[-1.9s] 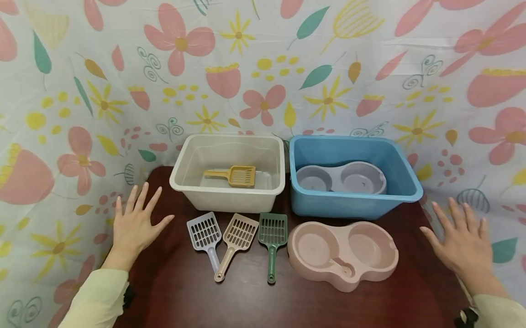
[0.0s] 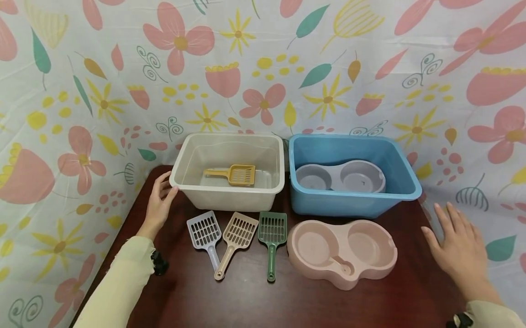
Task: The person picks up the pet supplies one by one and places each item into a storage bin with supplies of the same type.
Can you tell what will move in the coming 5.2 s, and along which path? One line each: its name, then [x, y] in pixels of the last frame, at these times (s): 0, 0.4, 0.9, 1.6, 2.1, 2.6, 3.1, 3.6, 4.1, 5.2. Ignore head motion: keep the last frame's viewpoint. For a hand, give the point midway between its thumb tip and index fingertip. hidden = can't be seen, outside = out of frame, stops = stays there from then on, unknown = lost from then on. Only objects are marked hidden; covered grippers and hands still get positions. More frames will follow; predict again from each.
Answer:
right hand: [439, 215] [437, 216] [423, 220] [396, 225] [371, 227] [346, 230] [321, 237] [300, 247] [286, 258] [281, 256]

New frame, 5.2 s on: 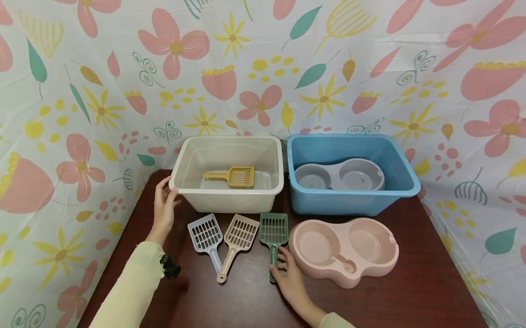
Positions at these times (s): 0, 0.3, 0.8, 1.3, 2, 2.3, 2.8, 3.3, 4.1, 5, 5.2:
green litter scoop: [274, 238] [274, 238] [273, 238] [274, 239] [276, 245] [277, 245] [276, 239] [271, 236] [263, 225] [253, 199] [251, 193]
right hand: [283, 256] [282, 258] [282, 257] [285, 258] [290, 267] [291, 267] [290, 262] [285, 260] [278, 253] [267, 224] [264, 218]

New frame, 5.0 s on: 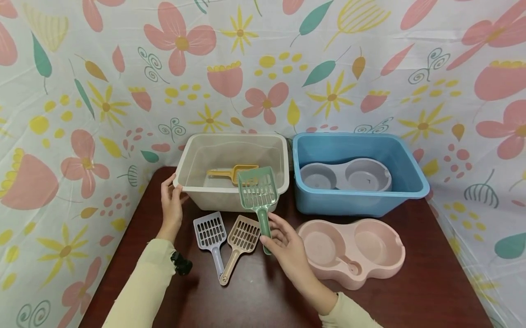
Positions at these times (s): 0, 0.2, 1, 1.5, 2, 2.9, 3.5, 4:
green litter scoop: [259, 199] [257, 193] [253, 169] [253, 159] [252, 156] [240, 185] stops
right hand: [272, 225] [270, 218] [266, 187] [266, 175] [265, 170] [267, 169] [270, 177] [268, 199]

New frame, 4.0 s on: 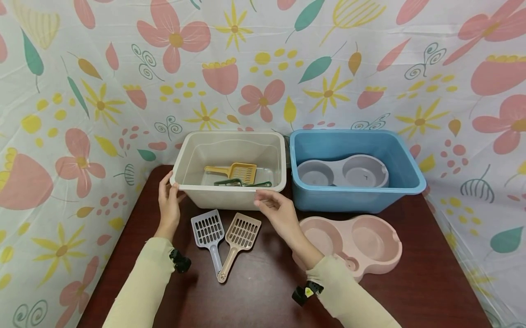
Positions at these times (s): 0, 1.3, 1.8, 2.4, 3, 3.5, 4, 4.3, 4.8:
right hand: [264, 196] [251, 249] [245, 264] [242, 263] [241, 261] [243, 262] [245, 262] [246, 261] [248, 257]

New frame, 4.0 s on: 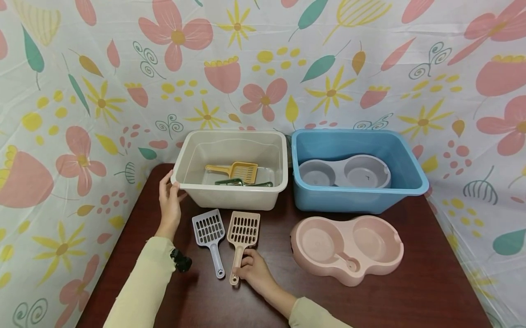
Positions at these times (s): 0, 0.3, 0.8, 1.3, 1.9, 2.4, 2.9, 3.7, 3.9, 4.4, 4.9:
beige litter scoop: [242, 239] [241, 237] [242, 233] [239, 230] [242, 213] [242, 194] [246, 180] [255, 159] [258, 152] stops
right hand: [246, 262] [247, 261] [249, 257] [245, 256] [248, 241] [249, 221] [251, 204] [263, 178] [265, 172] [268, 167] [267, 166]

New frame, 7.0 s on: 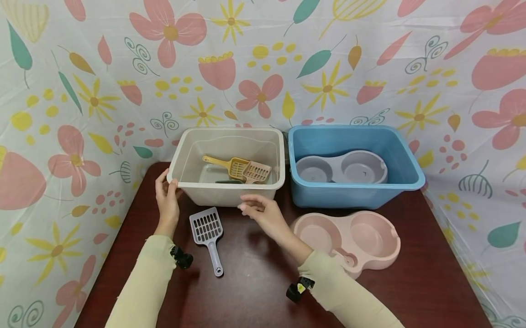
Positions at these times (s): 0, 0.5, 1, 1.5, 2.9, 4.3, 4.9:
lavender litter scoop: [207, 233] [207, 233] [207, 233] [207, 233] [209, 234] [213, 237] [215, 224]
right hand: [249, 203] [243, 220] [238, 235] [234, 250] [222, 255] [229, 260] [234, 251]

